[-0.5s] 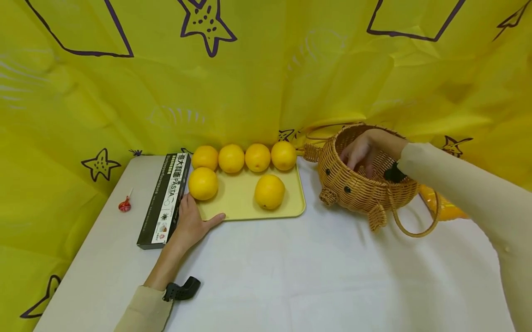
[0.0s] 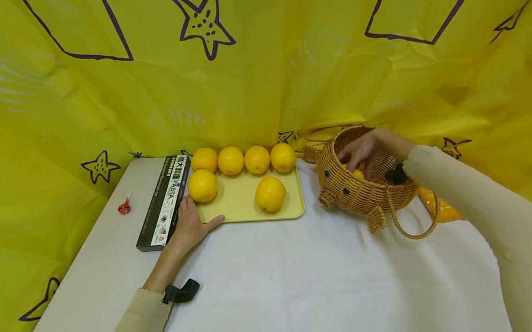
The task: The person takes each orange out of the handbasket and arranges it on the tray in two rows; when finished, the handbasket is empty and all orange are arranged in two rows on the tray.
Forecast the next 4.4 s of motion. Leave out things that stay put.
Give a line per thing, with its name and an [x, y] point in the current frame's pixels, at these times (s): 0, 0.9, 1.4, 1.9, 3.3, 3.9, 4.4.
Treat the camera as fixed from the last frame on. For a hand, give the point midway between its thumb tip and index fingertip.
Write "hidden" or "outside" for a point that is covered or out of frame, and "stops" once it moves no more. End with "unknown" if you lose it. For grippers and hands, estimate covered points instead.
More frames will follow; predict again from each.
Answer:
orange: [356, 172] [345, 155] [317, 191] [299, 203] [267, 191] [259, 187] hidden
orange: [270, 195] [270, 195] [270, 195] [270, 195] [237, 185] [231, 185] [231, 185]
right hand: [344, 172] [360, 140] [333, 177] [306, 197] [268, 190] [264, 186] unknown

